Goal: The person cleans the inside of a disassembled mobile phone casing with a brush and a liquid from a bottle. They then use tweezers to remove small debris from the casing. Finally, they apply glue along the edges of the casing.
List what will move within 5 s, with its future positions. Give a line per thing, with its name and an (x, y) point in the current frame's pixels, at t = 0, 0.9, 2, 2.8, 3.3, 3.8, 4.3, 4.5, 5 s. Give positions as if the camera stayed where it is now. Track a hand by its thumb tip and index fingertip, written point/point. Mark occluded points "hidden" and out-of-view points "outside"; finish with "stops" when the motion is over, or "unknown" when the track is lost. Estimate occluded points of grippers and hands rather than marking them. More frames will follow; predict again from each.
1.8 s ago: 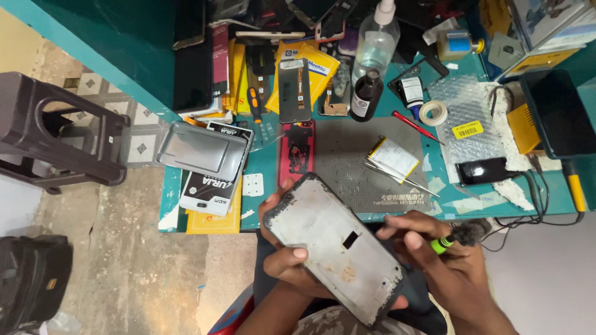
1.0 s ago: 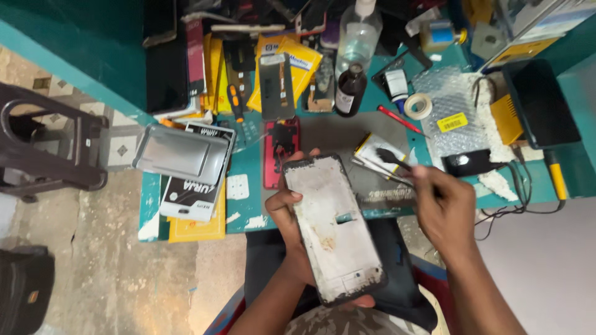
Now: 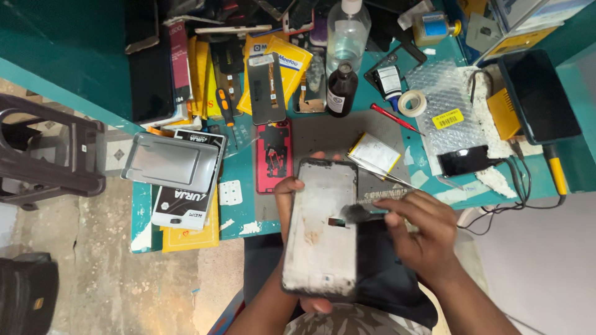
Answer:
phone casing with silver inner plate: (322, 229) (340, 243) (333, 225) (306, 213) (296, 219) (310, 227) (318, 248) (317, 254) (319, 264)
green and black toothbrush: (391, 215) (393, 204) (421, 217) (442, 226) (424, 232) (402, 227) (402, 226) (400, 224) (395, 231)
left hand: (301, 187)/(312, 157) (373, 298)/(314, 221) (378, 265)/(322, 230) (342, 236)/(279, 227) (350, 234)/(273, 236) (327, 221)/(274, 230) (326, 318)/(306, 189) (334, 313)/(320, 208) (336, 321)/(313, 215)
right hand: (385, 205)/(384, 198) (392, 198)/(388, 197) (398, 212)/(411, 218) (435, 224)/(444, 228) (414, 231)/(416, 228) (391, 241)/(379, 224) (400, 239)/(384, 226) (400, 233)/(380, 224) (404, 215)/(369, 224)

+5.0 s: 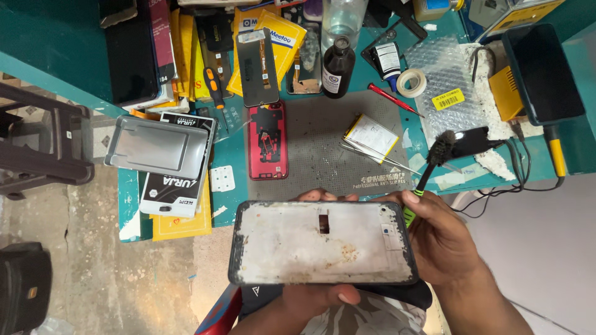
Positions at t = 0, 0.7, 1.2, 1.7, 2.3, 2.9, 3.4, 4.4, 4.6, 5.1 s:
phone casing with silver inner plate: (322, 243) (333, 272) (275, 222) (249, 253) (251, 265) (258, 274) (266, 280) (252, 276) (252, 272) (253, 245)
green and black toothbrush: (413, 202) (404, 206) (356, 139) (343, 126) stops
dark brown bottle: (337, 68) (337, 68) (337, 68) (310, 58) (339, 140) (343, 138) (332, 122) (348, 131) (358, 136) (387, 98)
left hand: (342, 300)/(315, 193) (401, 310)/(308, 242) (320, 238)/(250, 183) (320, 253)/(224, 207) (329, 264)/(224, 220) (335, 274)/(234, 226) (339, 292)/(249, 236) (331, 286)/(232, 231) (326, 283)/(230, 227) (314, 248)/(239, 205)
right hand: (410, 192)/(374, 202) (404, 196)/(380, 205) (351, 150)/(356, 125) (308, 76)/(335, 37) (369, 156)/(364, 161) (355, 166)/(343, 173) (342, 149)/(329, 155) (347, 157)/(337, 164) (354, 166)/(345, 170) (377, 119)/(405, 86)

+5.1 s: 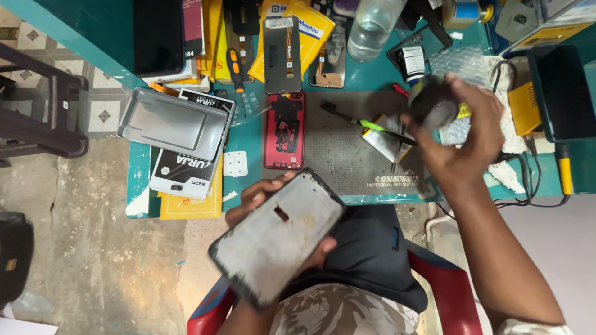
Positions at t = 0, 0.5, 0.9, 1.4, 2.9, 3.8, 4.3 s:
phone casing with silver inner plate: (277, 236) (330, 176) (332, 175) (330, 174) (328, 182) stops
dark brown bottle: (431, 104) (388, 86) stops
metal tweezers: (442, 177) (442, 177) (413, 116) (485, 100) (394, 185) (401, 170) (385, 169)
left hand: (337, 247)/(269, 194) (356, 196)/(326, 156) (358, 194)/(329, 147) (354, 193)/(323, 145) (358, 199)/(346, 162) stops
right hand: (414, 124)/(450, 94) (396, 95)/(420, 85) (407, 134)/(421, 123) (469, 102)/(474, 97) (387, 208)/(377, 188) (389, 190)/(382, 175) (377, 186)/(364, 167)

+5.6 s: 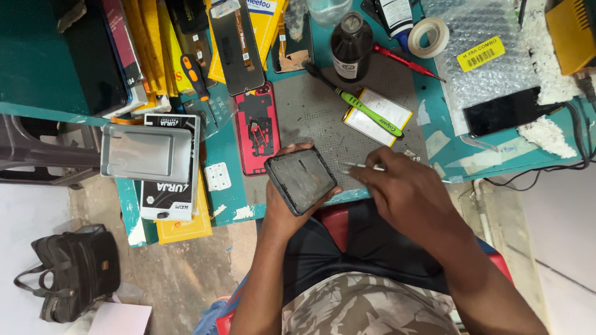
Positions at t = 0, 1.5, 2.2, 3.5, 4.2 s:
phone casing with silver inner plate: (301, 179) (242, 279) (220, 290) (217, 292) (217, 306)
green and black toothbrush: (357, 103) (357, 103) (357, 103) (344, 88) (348, 201)
metal tweezers: (365, 167) (305, 167) (296, 176) (273, 195) (273, 195)
left hand: (340, 189)/(314, 155) (326, 254)/(269, 197) (246, 303)/(236, 220) (312, 281)/(259, 214) (181, 287)/(220, 229)
right hand: (370, 187)/(350, 174) (334, 169)/(324, 155) (341, 175)/(315, 144) (324, 123)/(325, 107) (328, 243)/(282, 210)

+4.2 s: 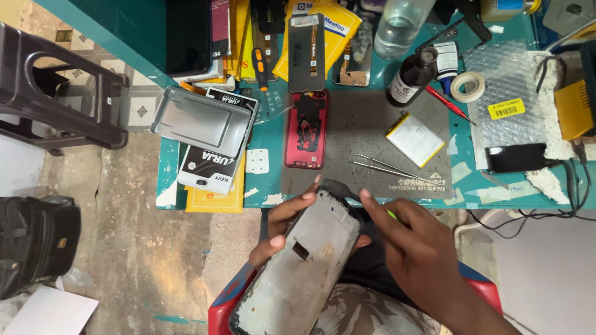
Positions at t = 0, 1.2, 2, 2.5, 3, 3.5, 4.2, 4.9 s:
phone casing with silver inner plate: (300, 265) (313, 276) (344, 281) (336, 281) (269, 269) (281, 269) (271, 242) (275, 229)
green and black toothbrush: (389, 213) (425, 228) (405, 234) (410, 237) (435, 231) (427, 222) (398, 250) (388, 257)
left hand: (276, 238)/(306, 200) (296, 271)/(318, 211) (332, 299)/(338, 234) (311, 298)/(321, 247) (272, 288)/(288, 217) (367, 268)/(333, 194) (326, 297)/(277, 187) (320, 289)/(279, 177)
right hand: (391, 236)/(367, 195) (419, 225)/(412, 223) (380, 228)/(396, 238) (380, 227)/(398, 239) (404, 223)/(423, 234) (417, 222)/(420, 214) (372, 251)/(384, 249) (371, 252)/(383, 252)

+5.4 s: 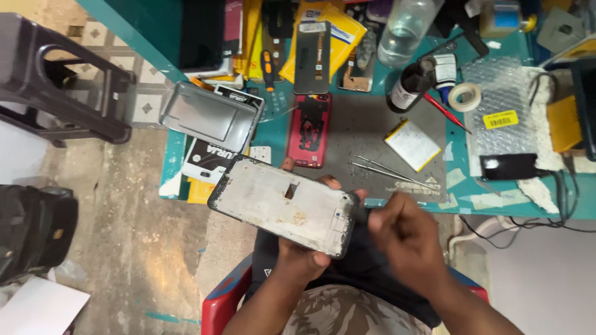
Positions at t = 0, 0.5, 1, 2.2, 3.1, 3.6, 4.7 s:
phone casing with silver inner plate: (282, 206) (267, 213) (272, 201) (278, 257) (271, 262) (323, 218) (359, 182)
green and black toothbrush: (386, 221) (397, 242) (385, 215) (384, 206) (422, 158) (439, 169) (439, 169)
metal tweezers: (389, 172) (389, 172) (389, 172) (389, 172) (389, 172) (374, 162) (421, 193)
left hand: (324, 257)/(291, 160) (334, 254)/(267, 161) (314, 248)/(278, 154) (340, 274)/(328, 191) (316, 282)/(271, 199) (374, 212)/(314, 175) (384, 201)/(367, 156)
right hand: (373, 218)/(382, 223) (398, 246)/(396, 233) (365, 212)/(366, 202) (376, 210)/(376, 198) (412, 152)/(412, 140) (379, 176)/(379, 165) (405, 214)/(391, 192)

